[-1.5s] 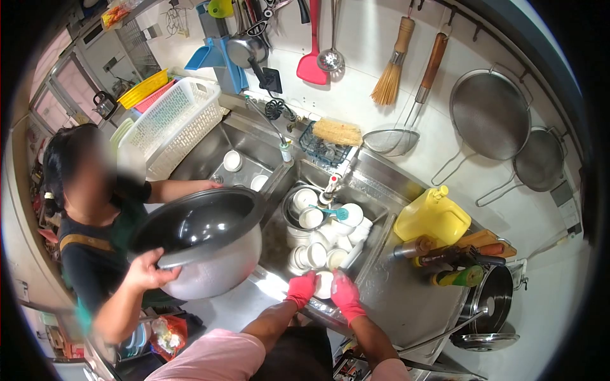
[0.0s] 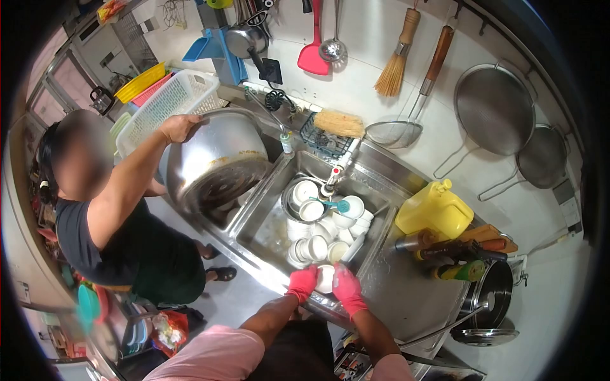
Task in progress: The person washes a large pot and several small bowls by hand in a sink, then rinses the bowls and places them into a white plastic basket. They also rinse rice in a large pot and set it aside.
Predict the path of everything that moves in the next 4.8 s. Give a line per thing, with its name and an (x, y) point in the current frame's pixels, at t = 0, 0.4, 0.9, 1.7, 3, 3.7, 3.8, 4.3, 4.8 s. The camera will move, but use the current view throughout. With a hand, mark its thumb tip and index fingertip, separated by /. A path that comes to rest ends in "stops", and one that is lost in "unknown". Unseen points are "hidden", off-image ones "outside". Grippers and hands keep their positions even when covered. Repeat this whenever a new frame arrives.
small white bowl: (325, 278) (326, 278) (326, 278) (326, 278) (292, 227) (235, 218) stops
pink dishcloth: hidden hidden hidden hidden (298, 252) (298, 247) (296, 251) (301, 242) (320, 254)
small white bowl: (311, 211) (311, 211) (311, 211) (311, 211) (311, 211) (311, 211) (311, 211) (311, 211) (292, 205)
left hand: (319, 270)/(314, 270) (319, 270)/(313, 270) (320, 270)/(313, 271) (318, 269)/(313, 269) (280, 227)/(280, 229) (230, 215)/(229, 218) (230, 216)/(230, 218) (289, 196)/(288, 189) (285, 205)/(286, 196)
right hand: (336, 276)/(337, 263) (337, 276)/(337, 262) (337, 276)/(336, 262) (335, 275)/(338, 263) (297, 236)/(301, 232) (296, 243)/(306, 234) (296, 246)/(302, 238) (307, 235)/(312, 232) (321, 254)/(327, 250)

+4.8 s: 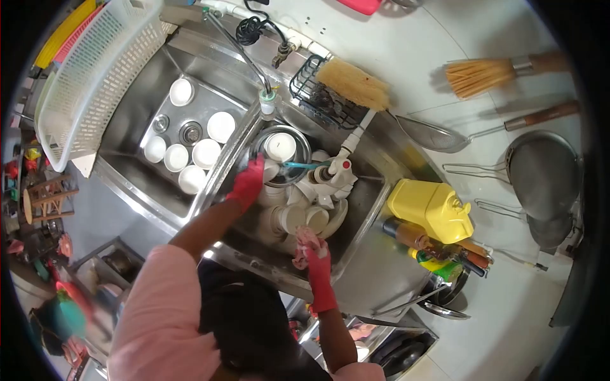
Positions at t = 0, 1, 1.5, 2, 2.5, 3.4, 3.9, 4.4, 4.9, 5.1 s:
pink dishcloth: (305, 245) (304, 253) (304, 249) (300, 252) (299, 256) (300, 256) (301, 259) (299, 254) (297, 252) (299, 257)
small white bowl: (266, 170) (247, 214) (246, 216) hidden hidden hidden hidden hidden hidden hidden
small white bowl: hidden (277, 219) (278, 220) (242, 203) (244, 186) (244, 186) (244, 186) hidden hidden hidden
small white bowl: (293, 219) (293, 219) (293, 219) (293, 219) (272, 200) (248, 215) (247, 214) hidden hidden hidden
small white bowl: hidden hidden hidden (281, 221) (281, 221) (281, 221) (279, 218) (250, 206) (249, 215) (249, 215)
left hand: (257, 172)/(258, 158) (262, 215)/(261, 215) (273, 216)/(271, 209) (241, 201)/(235, 195) (278, 207)/(275, 199) (244, 209)/(241, 207) (294, 220)/(294, 218) (246, 194)/(243, 189) (239, 185)/(241, 174) (245, 211)/(247, 191)
right hand: (307, 247)/(313, 237) (305, 255)/(310, 245) (304, 252)/(312, 240) (299, 255)/(307, 245) (298, 258)/(307, 247) (299, 260)/(307, 250) (299, 259)/(306, 251) (300, 256)/(303, 247) (296, 256)/(301, 245) (300, 259)/(305, 249)

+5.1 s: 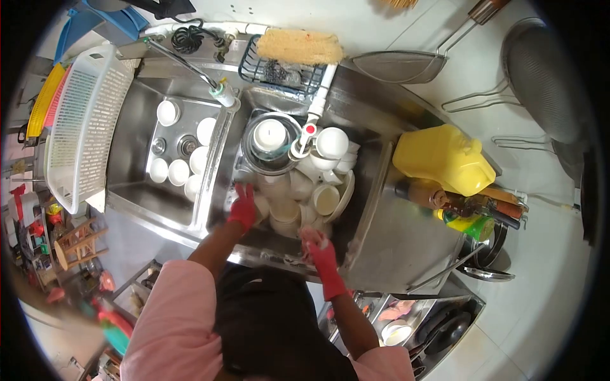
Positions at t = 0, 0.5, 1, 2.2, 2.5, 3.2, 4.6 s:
stack of small white bowls: (269, 135) (269, 135) (272, 135) (270, 147) (269, 153) (272, 154) (271, 149)
left hand: (249, 206)/(247, 186) (249, 186)/(249, 182) (267, 133)/(264, 117) (276, 125)/(271, 119) (269, 134)/(268, 132) (268, 135)/(267, 135) (270, 132)/(275, 129)

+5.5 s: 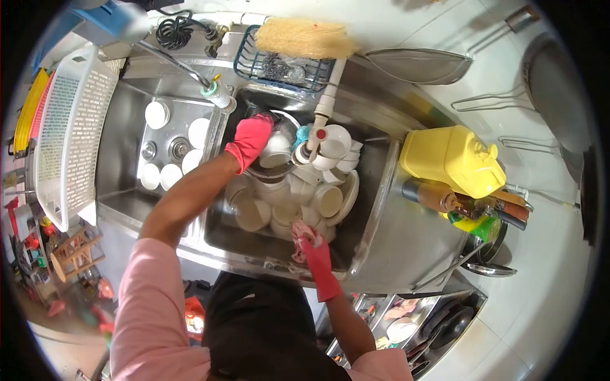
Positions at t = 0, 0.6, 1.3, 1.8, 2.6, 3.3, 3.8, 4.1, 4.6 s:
pink dishcloth: (301, 237) (305, 227) (273, 213) (271, 231) (254, 213) (298, 236) (283, 227) (278, 208) (269, 246)
stainless steel bowl: (272, 143) (271, 150) (271, 212) (271, 219) (267, 239) (275, 210) (270, 194) (270, 214) (268, 187)
left hand: (265, 125)/(265, 122) (247, 157)/(244, 156) (273, 223)/(265, 195) (258, 228)/(261, 191) (256, 217)/(256, 212) (259, 192)/(258, 185) (254, 198)/(245, 192) (268, 243)/(273, 233) (258, 189)/(250, 181)
right hand: (302, 237)/(307, 226) (311, 226)/(316, 214) (261, 216)/(260, 206) (262, 231)/(265, 219) (247, 217)/(249, 202) (286, 226)/(288, 231) (284, 217)/(294, 213) (277, 202)/(280, 187) (283, 221)/(267, 211)

